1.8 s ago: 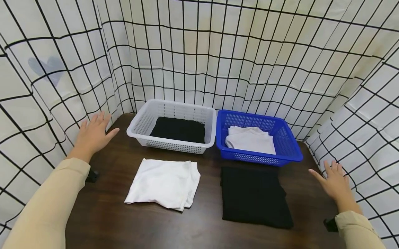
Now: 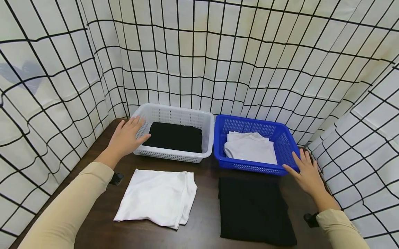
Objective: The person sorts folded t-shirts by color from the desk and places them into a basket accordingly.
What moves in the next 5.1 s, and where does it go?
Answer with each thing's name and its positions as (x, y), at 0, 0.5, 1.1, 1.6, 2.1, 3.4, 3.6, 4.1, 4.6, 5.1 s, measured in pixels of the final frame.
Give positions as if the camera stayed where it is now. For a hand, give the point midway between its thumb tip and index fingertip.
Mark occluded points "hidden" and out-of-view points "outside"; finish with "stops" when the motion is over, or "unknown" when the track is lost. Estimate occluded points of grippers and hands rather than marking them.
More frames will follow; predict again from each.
left hand: (140, 127) (153, 131) (162, 136) (169, 140) (178, 141) (191, 153) (193, 155) (197, 160) (200, 167) (205, 176)

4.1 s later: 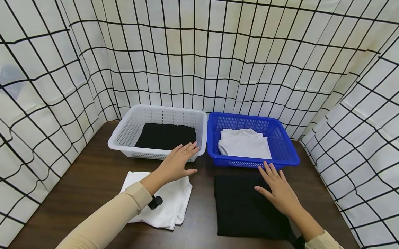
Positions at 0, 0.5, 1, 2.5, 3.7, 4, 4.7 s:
left hand: (191, 159) (193, 166) (199, 175) (206, 181) (209, 183) stops

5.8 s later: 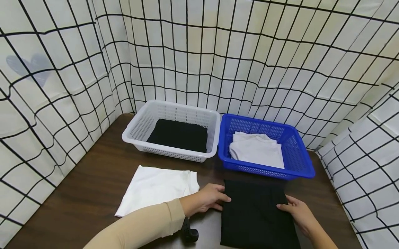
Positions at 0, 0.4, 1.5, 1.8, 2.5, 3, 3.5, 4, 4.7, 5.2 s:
folded black t-shirt: (257, 214) (250, 213) (232, 196) (226, 187) (216, 167) (208, 148) (201, 138) (195, 131) (185, 124) (181, 125)
left hand: (224, 195) (217, 192) (195, 172) (190, 165) (181, 148) (176, 131) (171, 121) (166, 113) (156, 104) (155, 108)
right hand: (269, 199) (267, 201) (251, 181) (247, 171) (236, 152) (230, 137) (223, 126) (216, 121) (205, 114) (201, 119)

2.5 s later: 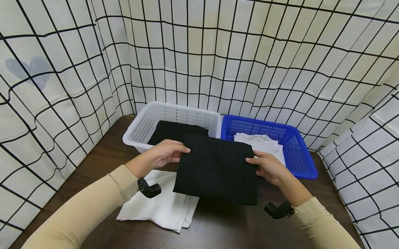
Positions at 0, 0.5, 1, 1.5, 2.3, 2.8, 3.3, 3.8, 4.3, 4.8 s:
folded black t-shirt: (218, 169) (210, 150) (202, 140) (196, 133) (186, 125) (183, 126) (181, 131) (180, 136) stops
left hand: (182, 150) (177, 133) (172, 123) (167, 115) (157, 106) (156, 109) (157, 118) (153, 125) (146, 128) (153, 131)
right hand: (237, 153) (232, 138) (225, 127) (218, 122) (206, 115) (202, 120) (199, 127) (197, 129) (198, 130) (201, 141)

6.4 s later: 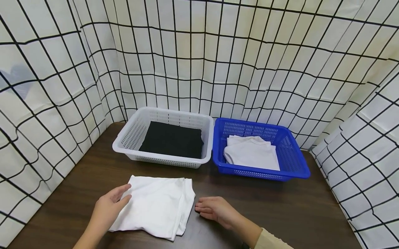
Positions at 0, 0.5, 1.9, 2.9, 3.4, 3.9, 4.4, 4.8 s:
folded white t-shirt: (155, 206) (155, 206) (153, 206) (157, 209) (165, 205) (173, 199) (182, 185) (190, 172)
left hand: (125, 189) (123, 192) (119, 190) (126, 196) (134, 195) (140, 188) (149, 172) (156, 158)
right hand: (191, 202) (189, 200) (178, 198) (176, 198) (186, 194) (193, 189) (204, 177) (212, 166)

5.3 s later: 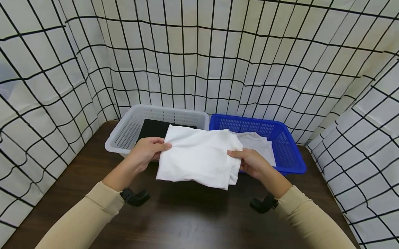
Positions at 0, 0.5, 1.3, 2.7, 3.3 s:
folded white t-shirt: (200, 156) (211, 148) (227, 135) (247, 136) (249, 142)
left hand: (164, 145) (176, 136) (193, 124) (215, 126) (217, 133)
right hand: (219, 152) (229, 144) (242, 133) (260, 133) (264, 136)

